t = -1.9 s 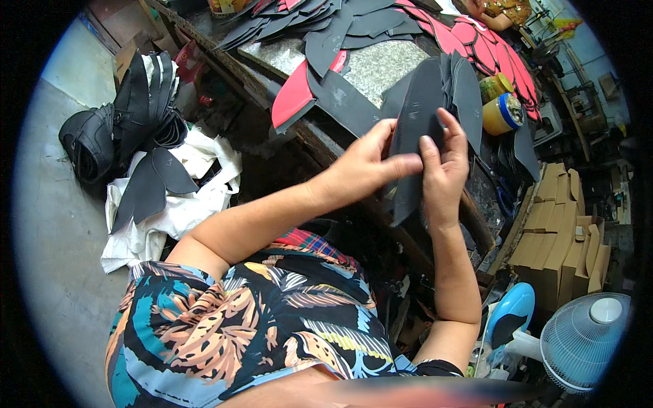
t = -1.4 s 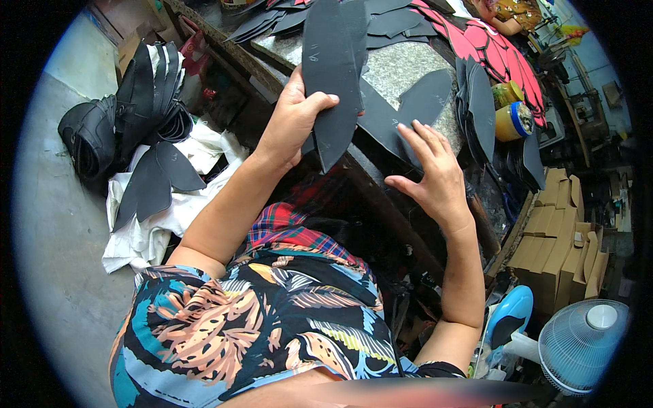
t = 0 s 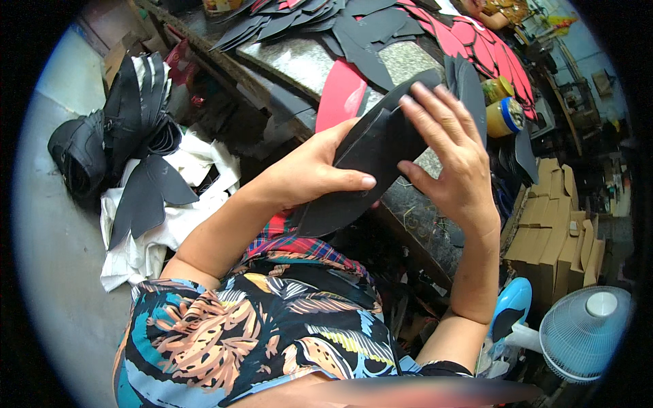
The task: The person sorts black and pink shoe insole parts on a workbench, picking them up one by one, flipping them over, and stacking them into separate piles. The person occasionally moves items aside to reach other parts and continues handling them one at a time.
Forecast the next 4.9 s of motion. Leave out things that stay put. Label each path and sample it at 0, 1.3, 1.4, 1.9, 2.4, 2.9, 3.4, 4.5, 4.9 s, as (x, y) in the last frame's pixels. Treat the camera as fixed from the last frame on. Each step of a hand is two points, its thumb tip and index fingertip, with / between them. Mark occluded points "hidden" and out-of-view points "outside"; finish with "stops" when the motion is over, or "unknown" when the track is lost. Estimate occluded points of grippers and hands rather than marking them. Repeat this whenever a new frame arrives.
small stack of black insole pieces: (359, 168) (394, 134) (401, 137) (421, 134) (405, 123) stops
black and pink insole piece: (398, 110) (515, 79) (530, 75) hidden hidden hidden hidden hidden hidden
black insole piece: (360, 51) (360, 51) (360, 51) (360, 51) (336, 35) (459, 128) (476, 109) hidden hidden
black insole piece marked 41: (383, 24) (383, 24) (383, 24) (383, 24) (383, 24) (383, 24) (383, 24) (450, 93) (448, 118)
wide black piece with narrow neck: hidden hidden hidden hidden hidden (343, 46) (343, 46) (429, 90) (397, 165)
left hand: (373, 179)/(380, 129) (371, 132)/(379, 105) (383, 134)/(390, 107) (417, 131)/(413, 71) (356, 59)/(365, 50) (386, 156)/(405, 144) (364, 121)/(373, 108) (431, 127)/(443, 106) (406, 138)/(405, 105)
right hand: (415, 161)/(412, 103) (573, 111)/(573, 95) (581, 112)/(583, 97) (485, 139)/(483, 123) (399, 141)/(398, 112) (470, 129)/(477, 110) (480, 107)/(496, 88) (483, 134)/(439, 109) (452, 131)/(445, 109)

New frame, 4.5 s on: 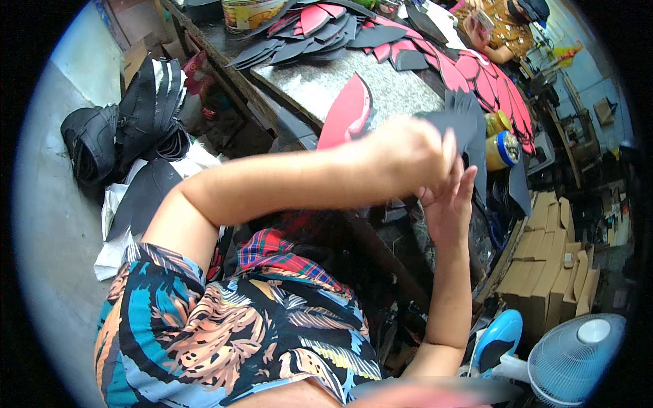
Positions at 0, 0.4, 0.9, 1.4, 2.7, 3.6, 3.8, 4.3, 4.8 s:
black insole piece marked 41: (449, 128) (446, 152) (472, 141) (518, 152) hidden hidden (406, 155) stops
wide black piece with narrow neck: (428, 124) (394, 194) (375, 139) (387, 154) (395, 158) (391, 156) (502, 157) (518, 182) (518, 182)
left hand: (429, 159)/(441, 140) (405, 169)/(406, 137) (357, 129)/(365, 117) (369, 149)/(377, 131) (376, 156)/(387, 138) (383, 176)/(390, 151) (354, 145)/(367, 129) (336, 124)/(344, 117) (377, 70)/(380, 58)
right hand: (478, 167)/(439, 143) (449, 164)/(444, 143) (477, 159)/(478, 148) (521, 178)/(526, 162) (419, 168)/(413, 166) (422, 180)/(425, 147) (530, 179)/(536, 157) (541, 191)/(549, 184) (449, 206)/(464, 189)

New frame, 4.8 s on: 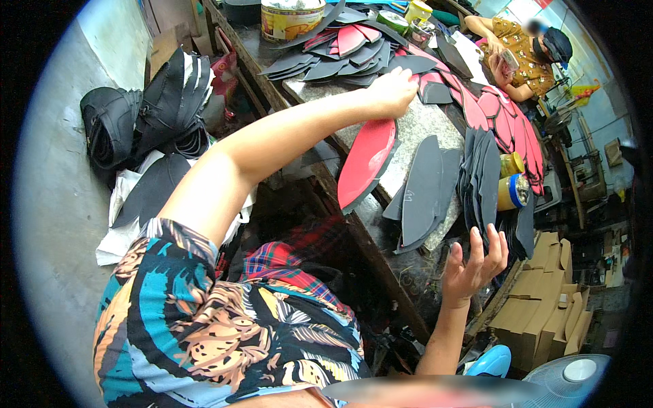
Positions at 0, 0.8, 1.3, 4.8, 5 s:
black and pink insole piece: (411, 64) (462, 124) (462, 223) (430, 212) (430, 212)
left hand: (404, 100)/(408, 88) (447, 110)/(448, 107) (414, 281)/(429, 273) (187, 227)/(195, 125) (383, 232)/(395, 199)
right hand: (458, 243)/(473, 228) (464, 243)/(475, 226) (458, 237)/(489, 210) (450, 267)/(462, 231) (437, 243)/(439, 219)

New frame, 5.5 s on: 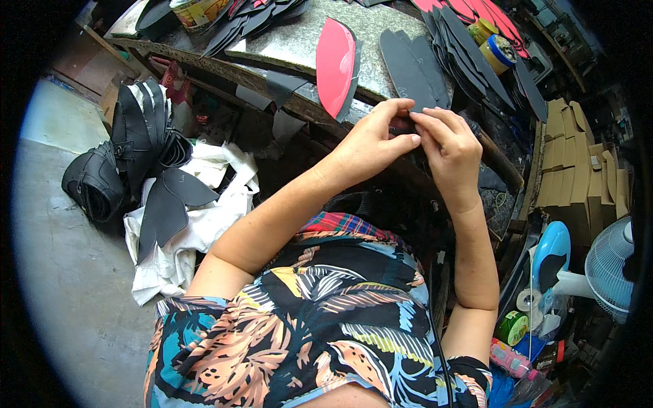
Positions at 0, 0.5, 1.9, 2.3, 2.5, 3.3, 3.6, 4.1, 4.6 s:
pink insole piece with black edging: (337, 68) (337, 68) (335, 60) (320, 38) (451, 144) (443, 201) (428, 210) (489, 207) (460, 179)
black and pink insole piece: (406, 73) (384, 94) hidden hidden hidden hidden hidden hidden hidden
left hand: (416, 139)/(412, 106) (391, 110)/(390, 83) (349, 112)/(339, 74) (241, 59)/(245, 46) (391, 190)/(397, 176) (448, 168)/(460, 161) (438, 153)/(443, 142) (451, 183)/(453, 196) (437, 194)/(443, 164)
right hand: (422, 126)/(420, 113) (427, 149)/(433, 125) (426, 135)/(433, 105) (469, 157)/(469, 109) (536, 169)/(461, 134) (436, 200)/(461, 163) (436, 206)/(453, 166) (493, 218)/(499, 211) (466, 193)/(460, 181)

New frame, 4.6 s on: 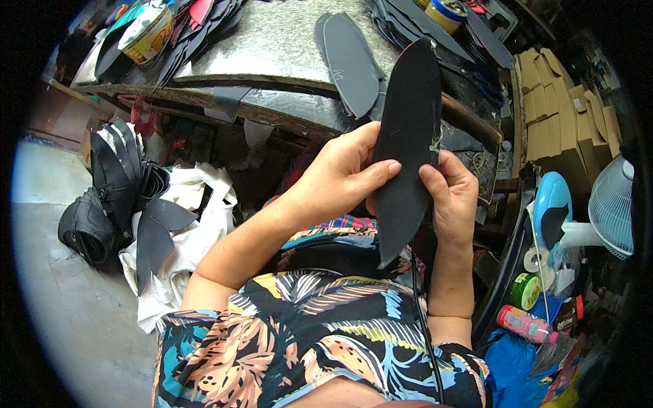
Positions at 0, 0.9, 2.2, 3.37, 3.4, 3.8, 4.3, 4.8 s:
pink insole piece with black edging: (408, 148) (359, 53) (327, 46) (327, 46) (327, 46) (327, 46) (327, 46) hidden
bunch of short black leaf-shaped pieces: hidden outside outside (250, 32) (249, 33) (267, 64) (260, 62) (297, 50)
narrow black insole piece: hidden hidden hidden (265, 10) (261, 10) (273, 31) (282, 18) (352, 55)
left hand: (397, 169)/(400, 137) (356, 68)/(333, 37) outside (228, 60)/(237, 28) (222, 62)/(230, 32) (261, 84)/(252, 59) (257, 100)/(252, 69) (295, 93)/(280, 56)
right hand: (433, 162)/(425, 151) (419, 140)/(428, 100) (373, 74)/(378, 44) (375, 75)/(375, 48) (375, 74)/(375, 47) (329, 71)/(320, 48) (330, 34)/(314, 14) (374, 104)/(365, 89)

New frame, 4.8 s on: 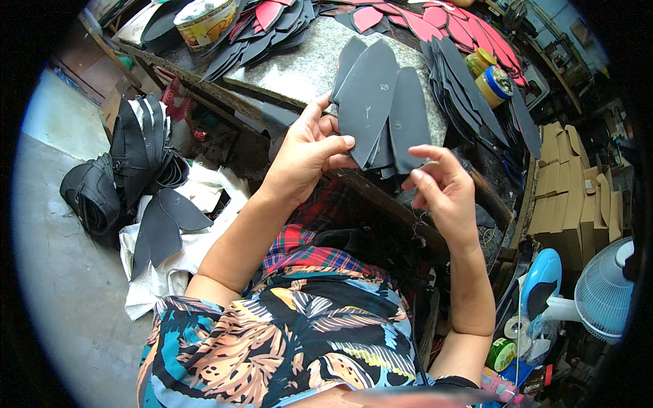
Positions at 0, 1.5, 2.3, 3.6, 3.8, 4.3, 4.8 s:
small stack of black insole pieces: (388, 148) (404, 109) (355, 99) stops
thick stack of black and pink insoles: (461, 92) (461, 92) (448, 80) (463, 99) (461, 99) (449, 87) (444, 85)
left hand: (349, 139)/(341, 94) (412, 189)/(415, 144) (394, 91)/(392, 67) (409, 104)/(446, 54) (413, 110)/(448, 60) (426, 103)/(454, 45) (418, 87)/(424, 62)
right hand: (417, 170)/(412, 152) (474, 90)/(480, 81) (445, 70)/(461, 63) (460, 141)/(494, 80) (451, 143)/(488, 82) (453, 126)/(464, 76) (456, 116)/(459, 97)

